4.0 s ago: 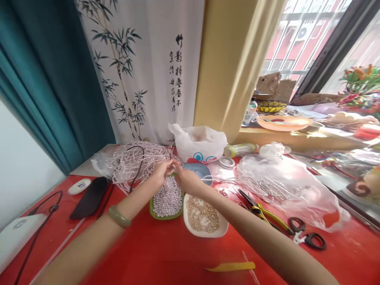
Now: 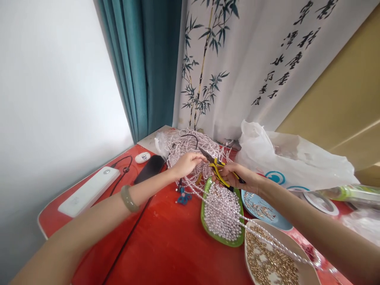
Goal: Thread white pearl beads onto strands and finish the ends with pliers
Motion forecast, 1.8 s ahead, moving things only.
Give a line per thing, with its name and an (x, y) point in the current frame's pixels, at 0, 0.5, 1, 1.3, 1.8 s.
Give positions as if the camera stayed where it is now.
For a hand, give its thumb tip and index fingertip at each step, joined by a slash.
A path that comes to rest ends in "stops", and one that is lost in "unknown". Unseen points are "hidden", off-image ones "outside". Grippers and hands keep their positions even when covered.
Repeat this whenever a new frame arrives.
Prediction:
white pearl bead strand: (232, 215) (230, 215) (230, 218) (230, 221) (228, 222)
right hand: (222, 176)/(215, 171) (216, 183)/(206, 176) (221, 184)/(207, 170) (220, 186)/(208, 173) (219, 180)/(212, 176)

